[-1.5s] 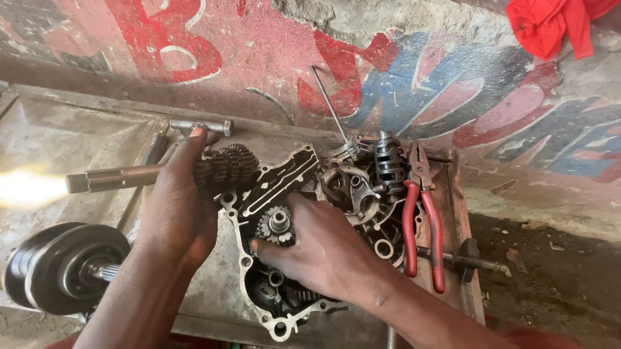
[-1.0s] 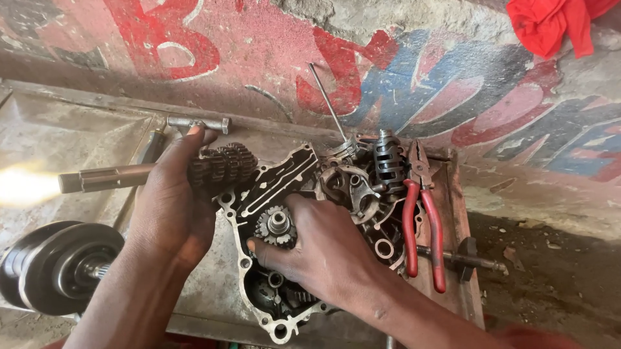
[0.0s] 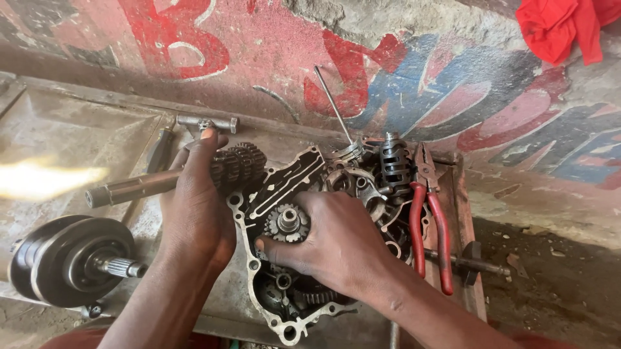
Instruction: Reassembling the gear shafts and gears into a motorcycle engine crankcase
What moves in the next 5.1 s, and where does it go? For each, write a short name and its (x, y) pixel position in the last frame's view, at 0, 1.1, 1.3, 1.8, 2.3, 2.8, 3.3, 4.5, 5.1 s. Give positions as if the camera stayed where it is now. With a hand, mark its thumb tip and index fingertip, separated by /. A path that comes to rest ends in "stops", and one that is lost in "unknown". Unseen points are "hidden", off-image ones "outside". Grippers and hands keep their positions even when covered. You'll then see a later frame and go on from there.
long splined transmission shaft with gears: (212, 174) (213, 173) (211, 172) (208, 172) (201, 171) (206, 169) (277, 202) (303, 189) (312, 190)
short transmission shaft with gear cluster: (287, 224) (287, 218) (287, 221) (308, 202) (354, 180) (368, 183) (387, 189) (401, 181) (400, 182)
large flat steel gear: hidden hidden hidden (290, 226) (324, 206) (342, 209) (362, 219) (368, 205) (367, 205)
left hand: (208, 131)/(221, 140) (210, 133)/(179, 129) (206, 133)/(204, 137) (207, 130)/(201, 135) (199, 130)/(214, 134) (215, 125)/(231, 131) (323, 180)/(335, 186) (319, 180)/(307, 161) (342, 191)/(302, 200)
right hand: (256, 245)/(284, 227) (264, 242)/(285, 226) (261, 247)/(270, 216) (297, 198)/(320, 201) (361, 148)/(354, 153) (377, 146)/(364, 154) (395, 150)/(381, 161) (418, 143)/(418, 150) (415, 145)/(406, 152)

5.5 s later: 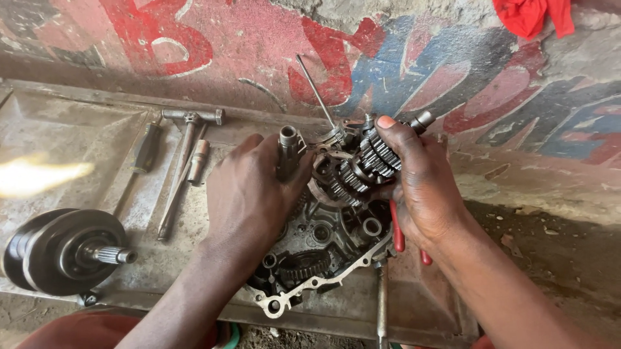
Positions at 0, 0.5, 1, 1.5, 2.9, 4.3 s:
short transmission shaft with gear cluster: (371, 163) (367, 166) (356, 170) (353, 175) (351, 174) (309, 211)
large flat steel gear: (340, 185) (338, 190) (329, 189) (326, 192) (327, 191) (289, 225)
left hand: (316, 154)/(284, 170) (300, 170)/(305, 145) (305, 170)/(279, 160) (313, 168)/(274, 177) (299, 188)/(288, 179) (246, 220)/(227, 163)
right hand: (382, 120)/(373, 134) (375, 128)/(358, 127) (362, 136)/(351, 143) (359, 144)/(349, 139) (357, 138)/(369, 159) (309, 200)/(303, 191)

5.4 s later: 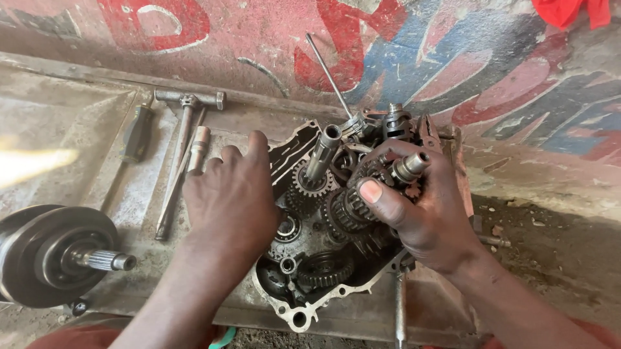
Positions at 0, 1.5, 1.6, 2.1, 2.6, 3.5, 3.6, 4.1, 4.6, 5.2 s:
short transmission shaft with gear cluster: (364, 199) (360, 206) (352, 215) (338, 220) (336, 214) (335, 214) (334, 214) (327, 216) (329, 211) (328, 210)
large flat steel gear: (338, 215) (339, 223) (329, 234) (321, 245) hidden hidden hidden hidden hidden hidden
left hand: (262, 213)/(258, 154) (321, 151)/(302, 135) (305, 137)/(293, 129) (290, 142)/(286, 163) (326, 238)/(327, 210) (314, 251)/(293, 224) (315, 251)/(292, 220) (329, 254)/(294, 222) (316, 245)/(297, 214) (318, 239)/(307, 205)
right hand: (373, 186)/(378, 150) (352, 204)/(347, 192) (344, 202)/(327, 188) (312, 215)/(296, 189) (324, 184)/(298, 204) (386, 159)/(346, 184) (381, 166)/(345, 181) (347, 208)/(326, 181) (322, 241)/(315, 199) (332, 230)/(319, 197)

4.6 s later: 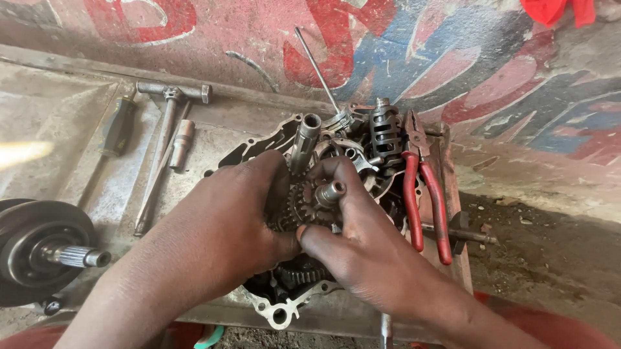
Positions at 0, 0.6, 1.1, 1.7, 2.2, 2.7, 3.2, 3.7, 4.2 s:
short transmission shaft with gear cluster: (309, 202) (308, 200) (302, 201) (289, 205) (275, 199) (264, 187) (267, 195) (255, 188) (268, 201)
large flat steel gear: hidden hidden hidden (299, 232) (295, 226) (286, 221) (281, 224) (271, 224) hidden
left hand: (296, 236)/(276, 204) (299, 231)/(287, 196) (305, 238)/(286, 195) (291, 242)/(275, 198) (283, 234)/(271, 183) (279, 217)/(267, 180) (267, 233)/(282, 175) (264, 219)/(258, 173) (261, 233)/(299, 178)
right hand: (300, 231)/(295, 189) (310, 220)/(299, 187) (311, 217)/(298, 189) (329, 187)/(321, 180) (345, 180)/(327, 183) (347, 173)/(330, 182) (337, 184)/(316, 193) (342, 166)/(314, 187) (344, 158)/(311, 188)

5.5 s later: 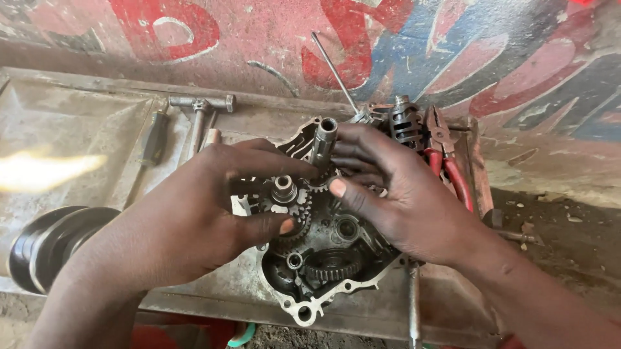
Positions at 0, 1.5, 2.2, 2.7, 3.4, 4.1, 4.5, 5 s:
short transmission shaft with gear cluster: (287, 206) (274, 210) (286, 225) (287, 223) (281, 218) (278, 186) (269, 169) (284, 176)
large flat steel gear: (294, 230) (295, 222) (305, 224) (305, 223) (300, 218) (300, 227) (308, 187) (304, 197)
left hand: (298, 226)/(324, 172) (269, 217)/(281, 194) (291, 254)/(302, 229) (292, 249)/(298, 233) (285, 245)/(290, 223) (253, 128)/(265, 144) (217, 127)/(235, 136) (238, 134)/(254, 133)
right hand: (333, 189)/(329, 133) (349, 206)/(328, 205) (368, 249)/(318, 236) (350, 238)/(317, 236) (332, 221)/(322, 221) (354, 190)/(343, 208) (340, 200)/(328, 156) (295, 240)/(324, 162)

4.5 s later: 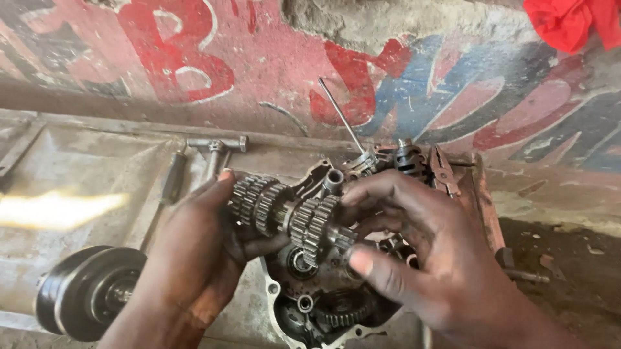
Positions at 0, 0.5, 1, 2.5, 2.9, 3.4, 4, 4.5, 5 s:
short transmission shaft with gear cluster: (282, 213) (298, 223) (298, 225) (282, 234) (293, 240) (281, 228) (277, 230) (285, 237) (287, 241)
large flat steel gear: (319, 231) (316, 243) (357, 237) (340, 254) (356, 250) (346, 262) (351, 262) (332, 274) (312, 278)
left hand: (235, 175)/(252, 183) (255, 181)/(269, 180) (252, 182)/(269, 181) (240, 182)/(261, 181) (246, 177)/(272, 183) (229, 175)/(255, 179) (223, 174)/(250, 177) (234, 170)/(262, 179) (257, 169)/(279, 169)
right hand: (353, 254)/(340, 209) (309, 287)/(336, 215) (302, 289)/(335, 218) (345, 240)/(319, 212) (332, 257)/(319, 237) (345, 236)/(320, 216) (376, 229)/(343, 241) (340, 266)/(320, 270) (329, 288)/(318, 292)

